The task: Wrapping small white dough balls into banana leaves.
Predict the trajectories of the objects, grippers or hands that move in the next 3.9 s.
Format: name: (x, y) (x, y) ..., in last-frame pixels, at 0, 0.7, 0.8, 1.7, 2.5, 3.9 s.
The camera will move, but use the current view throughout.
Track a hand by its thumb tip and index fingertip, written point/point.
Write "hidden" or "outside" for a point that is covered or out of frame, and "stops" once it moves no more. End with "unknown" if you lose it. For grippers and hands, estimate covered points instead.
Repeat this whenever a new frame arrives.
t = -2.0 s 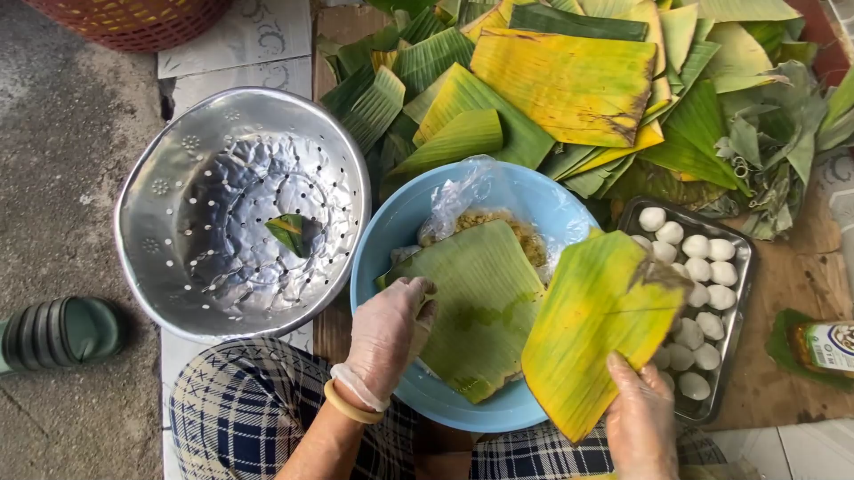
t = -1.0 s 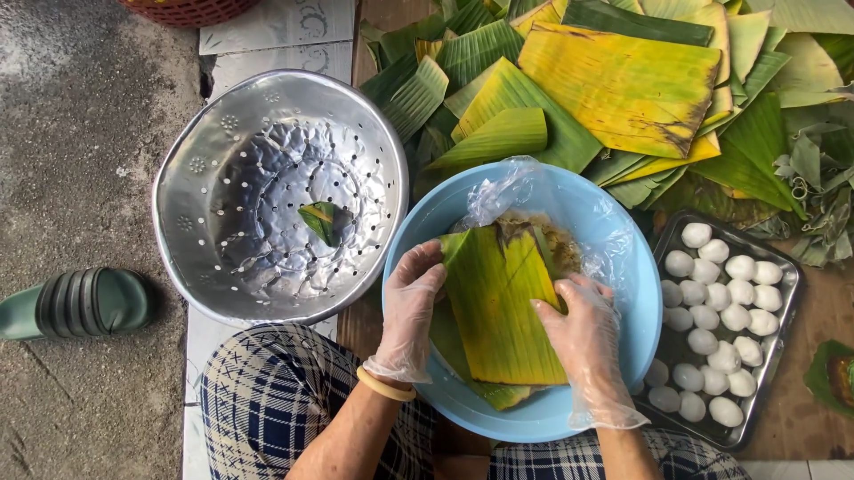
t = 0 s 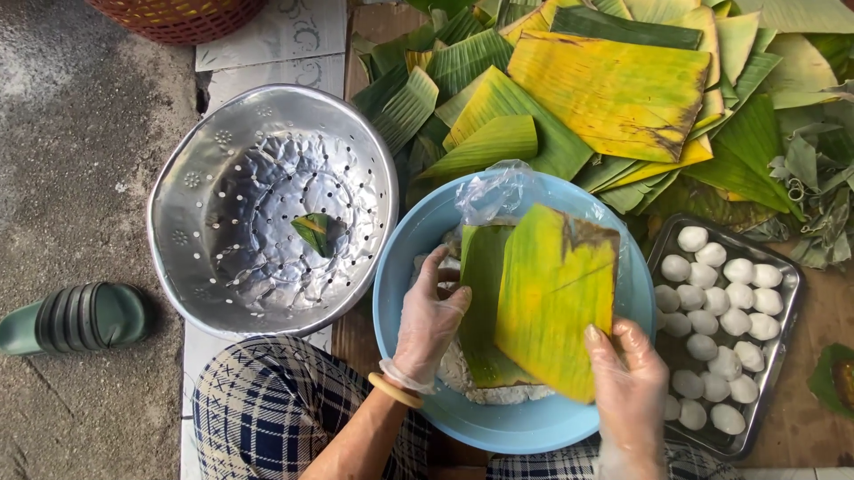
yellow-green banana leaf with a brown corner: (556, 301) (524, 307) (524, 304) (506, 280) (505, 279) (477, 299)
light green oiled banana leaf: (480, 300) (477, 284) (470, 274) (568, 277) (566, 278) (528, 300)
left hand: (467, 295)/(448, 248) (479, 301)/(470, 296) (466, 294)/(461, 274) (466, 292)/(472, 254) (434, 111)/(443, 73) outside
right hand: (590, 341)/(595, 332) (543, 307)/(590, 262) (544, 315)/(586, 255) (552, 328)/(549, 324) (569, 330)/(583, 302) (528, 359)/(548, 336)

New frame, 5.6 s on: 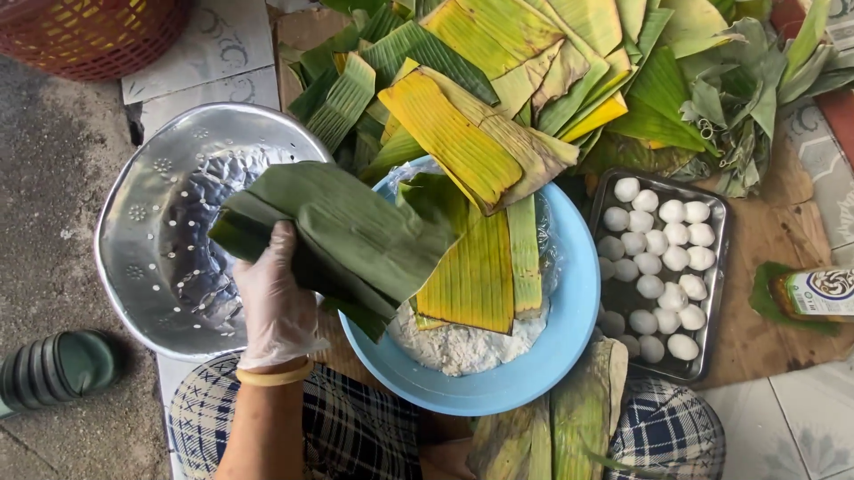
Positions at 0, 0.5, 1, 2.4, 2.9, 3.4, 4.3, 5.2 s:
light green oiled banana leaf: (526, 260) (526, 260) (526, 260) outside (609, 378) (619, 375) (587, 376) (590, 373)
dark green banana leaf: (340, 237) (376, 280) (547, 404) hidden outside outside outside outside
bunch of withered green-brown leaves: hidden (551, 429) outside stops
left hand: (292, 217)/(280, 219) (324, 275)/(341, 262) (519, 423)/(535, 346) (628, 466)/(617, 461) outside/(624, 426) outside/(635, 407) (523, 474)/(518, 475) outside

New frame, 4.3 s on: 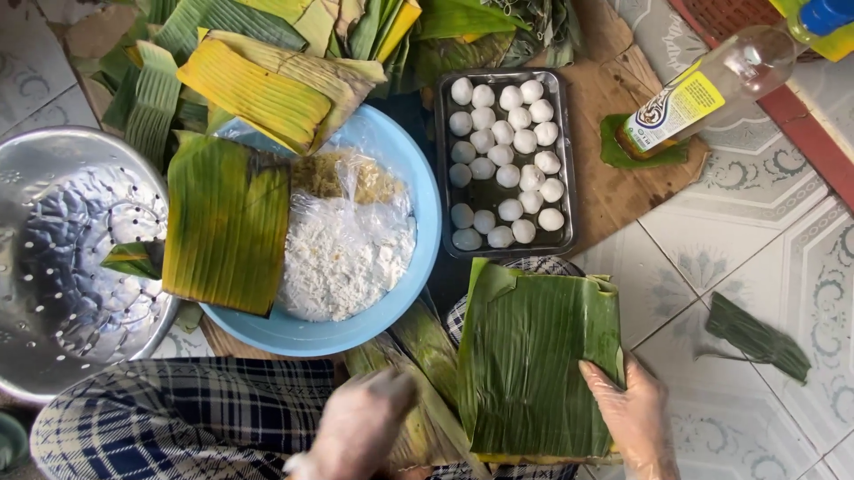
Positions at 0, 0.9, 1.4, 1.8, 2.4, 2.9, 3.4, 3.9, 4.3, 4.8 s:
light green oiled banana leaf: (480, 287) (484, 283) (492, 295) (463, 293) (630, 373) (498, 380) (470, 376) (450, 350) (451, 356) (450, 342)
dark green banana leaf: (540, 363) (546, 364) (558, 362) (525, 365) (541, 375) (462, 413) (402, 417) hidden hidden hidden
narrow dark green leaf strip: hidden hidden (758, 368) (351, 138) stops
left hand: (412, 395)/(405, 399) (412, 444)/(412, 420) (510, 406)/(527, 390) (457, 412)/(440, 343) (480, 386)/(482, 327) (464, 368)/(477, 343) (427, 382)/(469, 333) (407, 352)/(451, 347) (411, 381)/(449, 345) (413, 366)/(439, 322)
right hand: (587, 374)/(594, 350) (594, 377)/(603, 361) (701, 241)/(704, 224) (544, 310)/(592, 233) (584, 416)/(581, 405) (531, 462)/(517, 402) (528, 425)/(489, 415) (494, 396)/(504, 393) (506, 397)/(501, 376) (501, 374)/(506, 343)

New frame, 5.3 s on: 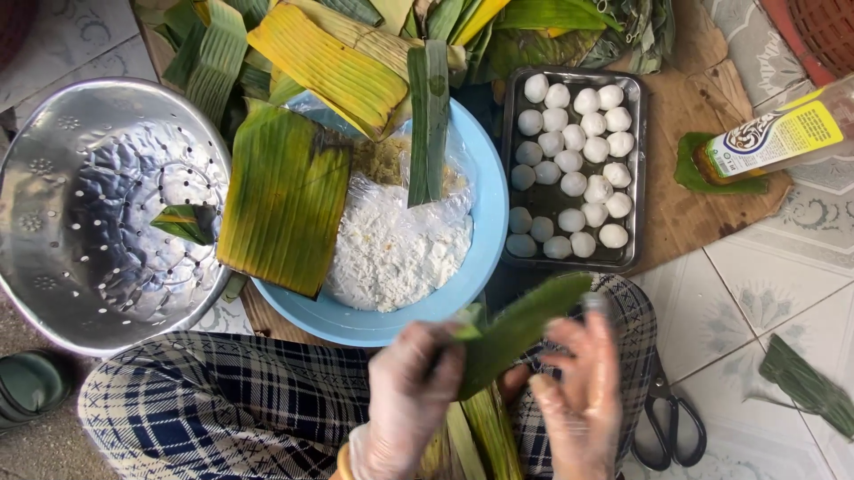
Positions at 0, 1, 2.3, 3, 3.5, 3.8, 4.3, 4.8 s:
light green oiled banana leaf: (507, 336) (480, 401) (477, 402) stops
left hand: (463, 354)/(467, 331) (451, 363)/(458, 353) (462, 395)/(486, 345) (460, 395)/(484, 346) stops
right hand: (533, 380)/(583, 302) (484, 398)/(479, 371) (493, 394)/(499, 371) stops

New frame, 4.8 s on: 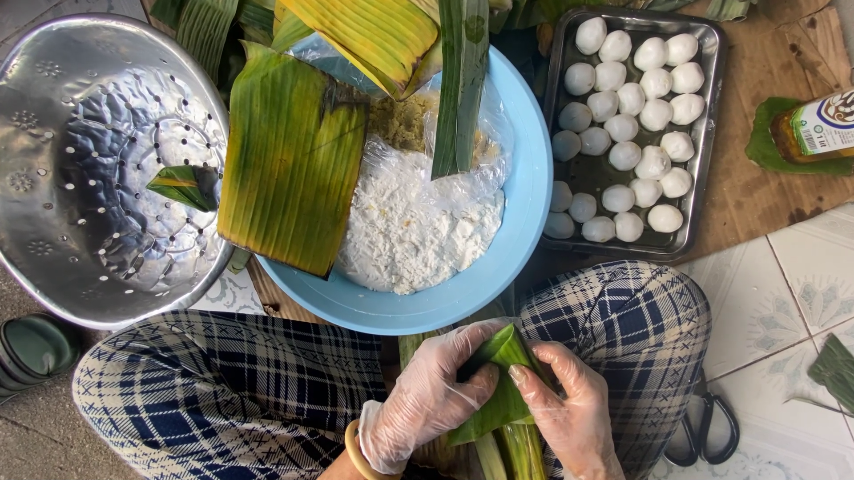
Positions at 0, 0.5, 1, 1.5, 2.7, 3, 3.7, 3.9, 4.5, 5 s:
light green oiled banana leaf: (498, 387) (497, 386) (498, 385) (496, 388) (495, 389) (493, 389) (490, 388) (490, 388) (503, 381) (511, 372)
left hand: (486, 378)/(510, 331) (485, 379)/(508, 331) (486, 378)/(508, 332) (484, 375)/(507, 334) (482, 375)/(504, 336) (481, 377)/(504, 336) (481, 375)/(504, 335) (481, 375)/(503, 334) (486, 381)/(504, 318) (489, 385)/(497, 343)
right hand: (516, 380)/(523, 356) (514, 381)/(521, 356) (515, 377)/(520, 354) (516, 376)/(521, 349) (513, 377)/(517, 352) (512, 377)/(518, 353) (511, 378)/(516, 352) (510, 378)/(516, 354) (518, 368)/(523, 342) (527, 360)/(538, 312)

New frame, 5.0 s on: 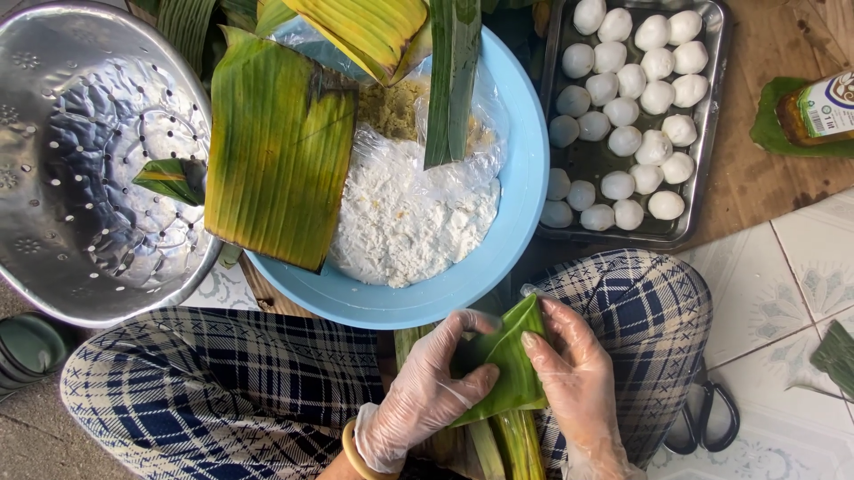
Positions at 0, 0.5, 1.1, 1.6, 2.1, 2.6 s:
light green oiled banana leaf: (508, 364) (506, 374) (540, 371) (534, 375) (504, 393) (495, 379)
left hand: (485, 379)/(493, 336) (483, 363)/(491, 342) (478, 363)/(490, 332) (477, 368)/(494, 337) (496, 356)/(498, 333) (477, 358)/(485, 321)
right hand: (525, 349)/(537, 300) (521, 353)/(531, 302) (555, 366)/(559, 353) (533, 373)/(533, 341) (507, 389)/(496, 351) (549, 429)/(535, 348)

